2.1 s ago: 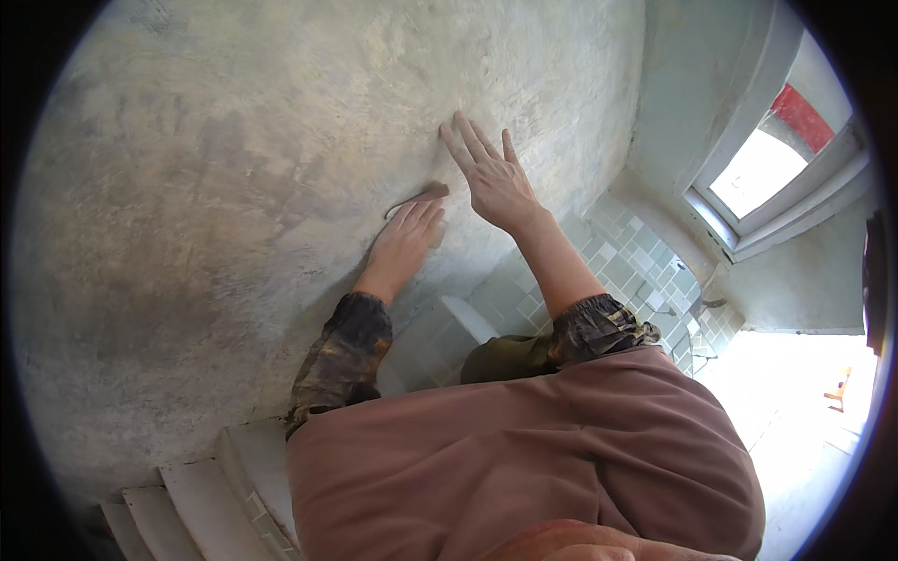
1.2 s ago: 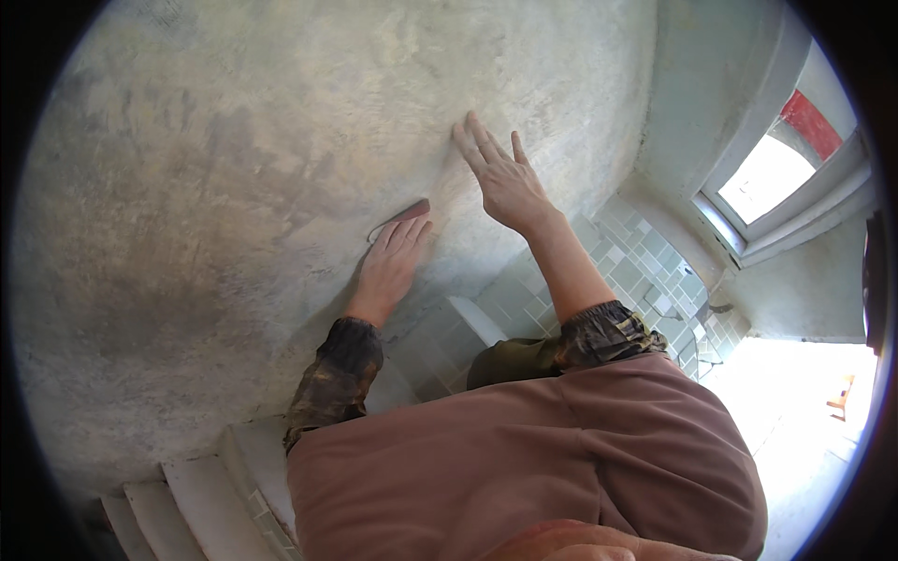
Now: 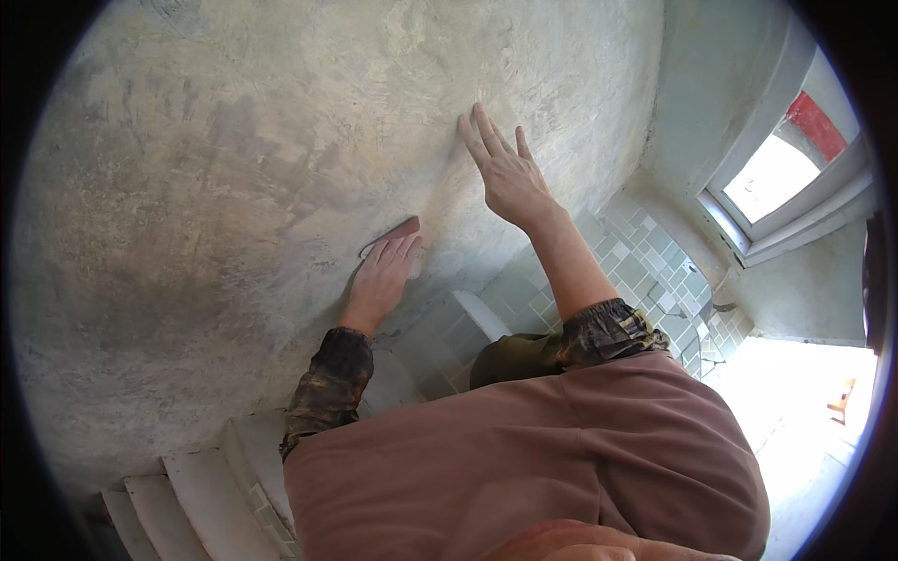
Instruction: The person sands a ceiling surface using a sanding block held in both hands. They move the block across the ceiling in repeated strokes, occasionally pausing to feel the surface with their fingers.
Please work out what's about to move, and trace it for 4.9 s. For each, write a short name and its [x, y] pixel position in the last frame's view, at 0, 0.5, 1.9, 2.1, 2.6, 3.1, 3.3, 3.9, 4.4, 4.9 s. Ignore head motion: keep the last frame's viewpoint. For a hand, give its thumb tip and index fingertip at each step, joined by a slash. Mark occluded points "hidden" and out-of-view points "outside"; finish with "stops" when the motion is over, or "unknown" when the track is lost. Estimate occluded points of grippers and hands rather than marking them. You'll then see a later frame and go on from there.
reddish-brown sandpaper sheet: [397, 233] [427, 221] [455, 243] [463, 235] [470, 235] [466, 239] [470, 239] [502, 234] [501, 243] [487, 231]
left hand: [403, 266]/[418, 235] [426, 255]/[441, 226] [456, 267]/[463, 243] [467, 260]/[472, 235] [473, 258]/[480, 237] [471, 262]/[478, 239] [473, 261]/[479, 240] [507, 243]/[502, 225] [490, 249]/[496, 236] [462, 251]/[468, 243]

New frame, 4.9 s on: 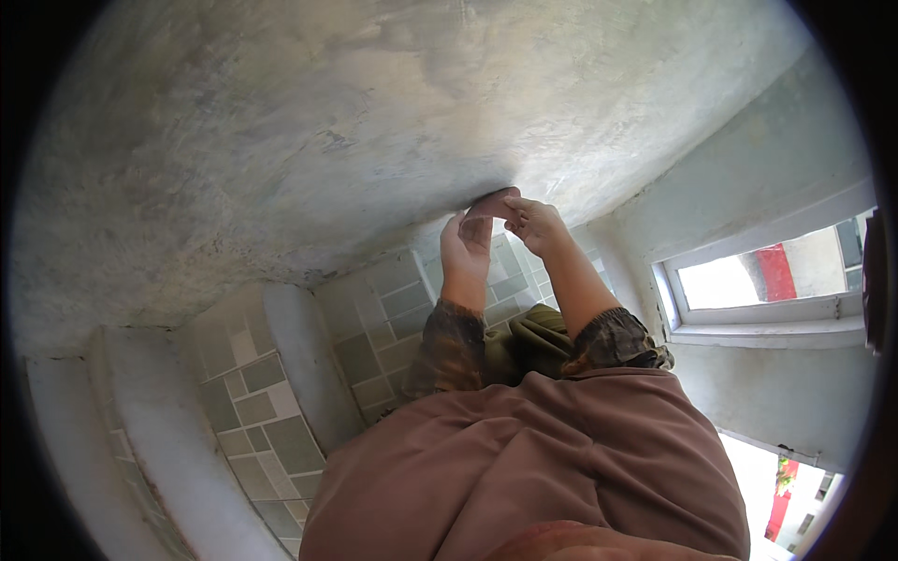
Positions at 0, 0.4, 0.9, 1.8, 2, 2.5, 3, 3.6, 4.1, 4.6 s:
reddish-brown sandpaper sheet: [491, 205] [482, 198] [474, 188] [464, 196] [460, 188] [451, 191] [446, 193] [448, 201] [458, 185] [467, 185]
left hand: [457, 212]/[466, 208] [456, 207]/[463, 205] [469, 189]/[475, 191] [427, 191]/[447, 197] [430, 192]/[443, 192] [435, 200]/[438, 195] [429, 200]/[430, 193] [426, 203]/[432, 197] [443, 197]/[446, 194] [456, 194]/[458, 188]
right hand: [504, 203]/[505, 202] [510, 186]/[503, 186] [495, 192]/[494, 184] [483, 195]/[486, 198] [482, 188]/[481, 190] [476, 184]/[472, 185] [469, 187]/[464, 190] [471, 192]/[468, 196] [481, 182]/[478, 184] [493, 179]/[489, 181]

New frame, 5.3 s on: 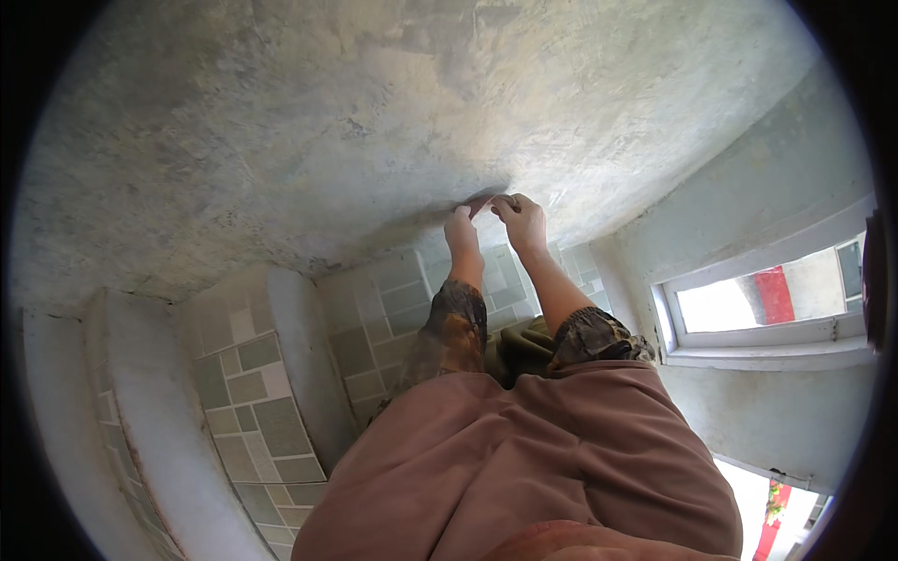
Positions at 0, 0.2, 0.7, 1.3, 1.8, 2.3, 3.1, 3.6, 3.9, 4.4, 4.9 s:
reddish-brown sandpaper sheet: [478, 203] [480, 195] [485, 199] [497, 206] [498, 201] [515, 195] [504, 204] [477, 198] [459, 204] [444, 204] [444, 204]
left hand: [462, 204]/[468, 207] [465, 201]/[466, 196] [470, 203]/[471, 200] [484, 207]/[488, 210] [485, 201]/[489, 200] [482, 208]/[486, 211] [473, 209]/[478, 207] [435, 198]/[456, 203] [437, 195]/[444, 195] [431, 200]/[439, 203] [438, 214]/[442, 203]
right hand: [495, 196]/[497, 201] [500, 192]/[500, 195] [503, 192]/[504, 196] [513, 200]/[515, 207] [519, 194]/[518, 198] [528, 193]/[530, 194] [512, 206]/[516, 198] [497, 202]/[497, 201] [481, 217]/[474, 207] stops

